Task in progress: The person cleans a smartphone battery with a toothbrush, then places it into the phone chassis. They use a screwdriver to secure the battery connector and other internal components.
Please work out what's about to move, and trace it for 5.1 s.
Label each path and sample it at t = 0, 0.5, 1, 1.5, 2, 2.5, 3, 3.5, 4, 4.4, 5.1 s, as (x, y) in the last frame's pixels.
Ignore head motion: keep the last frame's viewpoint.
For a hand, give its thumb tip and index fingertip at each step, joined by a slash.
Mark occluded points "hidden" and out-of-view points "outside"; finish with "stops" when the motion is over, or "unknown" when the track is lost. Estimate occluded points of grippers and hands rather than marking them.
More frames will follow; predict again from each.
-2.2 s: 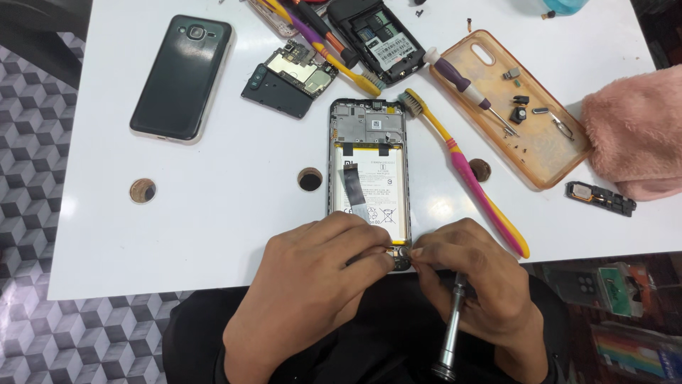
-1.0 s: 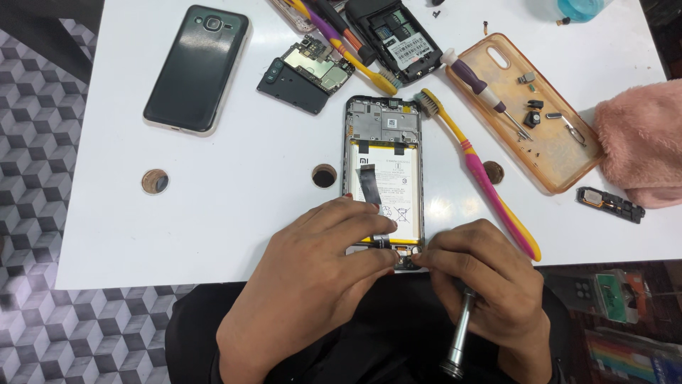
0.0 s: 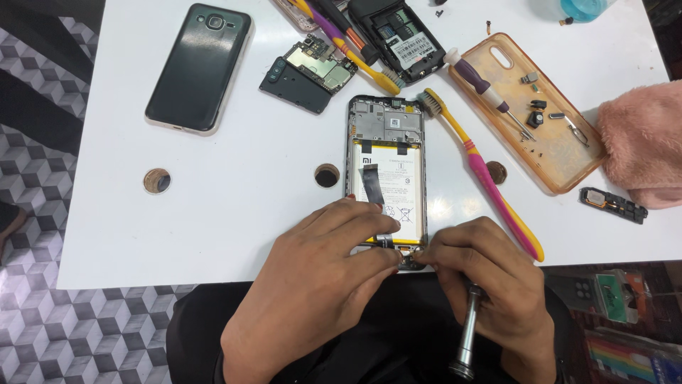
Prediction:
silver precision screwdriver: (470, 323) (469, 323) (455, 323) (448, 325) (489, 287) (620, 309) (589, 308) (566, 307) (452, 324) stops
left hand: (388, 277)/(390, 259) (390, 276)/(389, 261) (389, 273)/(391, 258) (390, 278)/(392, 266) (394, 277)/(395, 259) (405, 291)/(408, 266) (421, 289)/(404, 271) (396, 271)/(412, 226) (373, 260)/(392, 194) (373, 266)/(380, 251) (378, 263)/(388, 248)
right hand: (429, 256)/(428, 252) (426, 259)/(427, 253) (427, 274)/(424, 253) (425, 273)/(417, 256) (453, 258)/(424, 243) (604, 250)/(555, 228) (643, 281)/(636, 235) (504, 272)/(496, 250) (405, 284)/(409, 258) (408, 285)/(416, 254) (410, 287)/(417, 259)

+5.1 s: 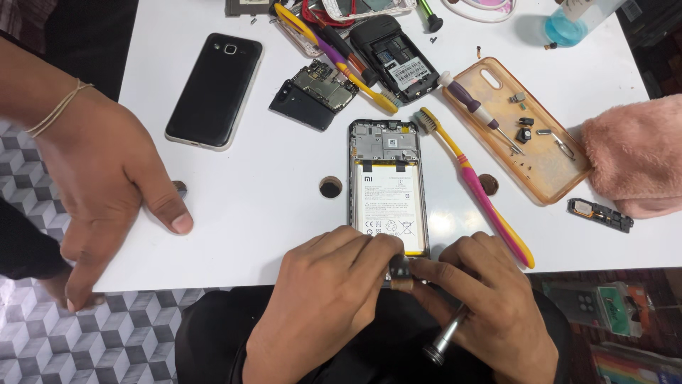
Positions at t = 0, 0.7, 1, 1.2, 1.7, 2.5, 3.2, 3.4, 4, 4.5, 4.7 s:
silver precision screwdriver: (454, 324) (453, 329) (451, 332) (449, 336) (456, 323) (455, 327) (468, 320) (464, 324) (459, 311) stops
left hand: (380, 267)/(389, 252) (387, 267)/(395, 247) (394, 264)/(396, 247) (394, 273)/(391, 253) (377, 266)/(383, 245) (397, 269)/(387, 249) (397, 275)/(395, 262) (400, 276)/(394, 264) (395, 257)/(391, 244) (393, 254)/(389, 240) (396, 260)/(394, 228)
right hand: (411, 290)/(417, 263) (405, 297)/(420, 269) (407, 297)/(413, 269) (405, 297)/(412, 272) (420, 290)/(422, 255) (412, 295)/(420, 264) (428, 276)/(430, 246) (416, 300)/(430, 258) (421, 283)/(432, 249) (417, 281)/(431, 254) (418, 283)/(426, 254)

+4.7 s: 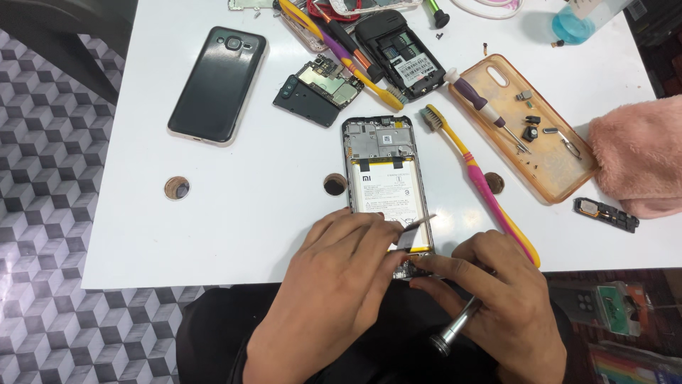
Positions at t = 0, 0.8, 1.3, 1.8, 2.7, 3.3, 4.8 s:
silver precision screwdriver: (465, 317) (469, 313) (462, 301) (458, 310) (463, 308) (453, 314) (449, 306)
left hand: (399, 262)/(397, 230) (396, 280)/(407, 233) (395, 283)/(408, 217) (397, 287)/(399, 181) (398, 284)/(400, 180) (372, 223)/(360, 168) (383, 239)/(391, 224)
right hand: (420, 285)/(429, 256) (426, 281)/(437, 254) (411, 285)/(435, 261) (408, 284)/(435, 269) (429, 280)/(435, 255) (442, 297)/(432, 273) (424, 287)/(427, 261)

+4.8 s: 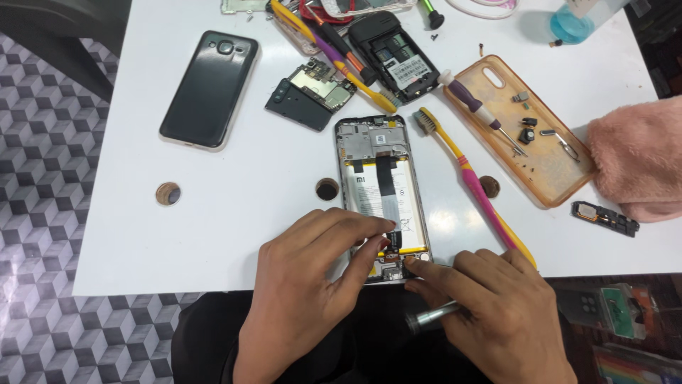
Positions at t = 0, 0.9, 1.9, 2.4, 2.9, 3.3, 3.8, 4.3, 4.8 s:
silver precision screwdriver: (445, 310) (441, 307) (644, 283) (636, 220) (549, 203) (540, 208) (535, 218) (513, 220) (518, 227)
left hand: (376, 244)/(383, 228) (387, 254)/(388, 230) (392, 248)/(387, 209) (389, 253)/(397, 220) stops
right hand: (419, 291)/(422, 266) (413, 293)/(424, 266) (599, 257)/(627, 243) (610, 232)/(617, 206) (532, 205)/(547, 183) (527, 202)/(547, 189) (640, 207)/(639, 214) (535, 273)/(526, 239) (591, 257)/(584, 223)

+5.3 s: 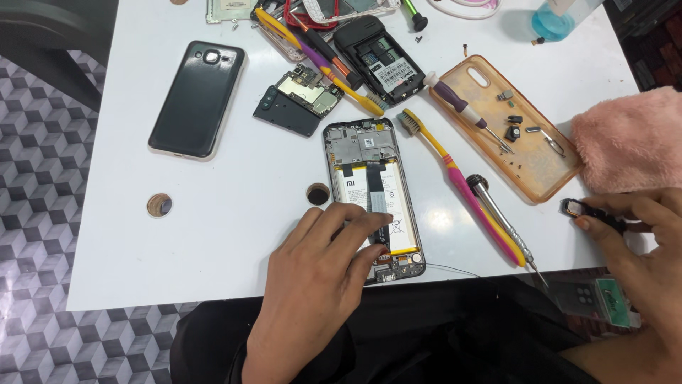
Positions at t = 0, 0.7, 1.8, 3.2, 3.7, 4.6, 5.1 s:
silver precision screwdriver: (507, 228) (507, 228) (507, 228) (487, 192) (483, 184) (629, 181) (641, 199)
black loudspeaker module: (594, 215) (424, 272) (383, 269) (396, 264) stops
left hand: (377, 250)/(380, 222) (396, 286)/(395, 249) (371, 300)/(372, 288) (374, 291)/(381, 271) (376, 290)/(382, 273) (373, 298)/(387, 280) (372, 297)/(389, 279)
right hand: (580, 224)/(595, 208) (430, 286)/(447, 263) (419, 281)/(429, 268) (491, 215)/(493, 190) (503, 212)/(486, 180) (653, 185)/outside (662, 180)/(647, 178)

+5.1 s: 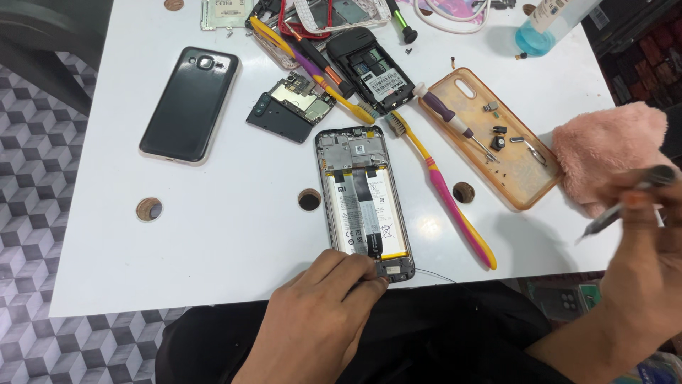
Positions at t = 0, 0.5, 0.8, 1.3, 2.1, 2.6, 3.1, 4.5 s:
silver precision screwdriver: (615, 211) (596, 181) (592, 158) (595, 158) (593, 192) (481, 243) (470, 248) (474, 248)
left hand: (363, 304)/(379, 287) (362, 303)/(378, 288) (360, 303)/(378, 288) (363, 301)/(381, 286) (370, 299)/(369, 288) (368, 302)/(364, 296) (372, 302)/(367, 287) (370, 293)/(374, 278)
right hand: (634, 194)/(620, 191) (622, 177)/(631, 171) (564, 185)/(579, 209) (567, 164)/(570, 180) (567, 186)/(611, 174) (456, 252)/(549, 218) (444, 256)/(527, 231) (449, 256)/(533, 230)

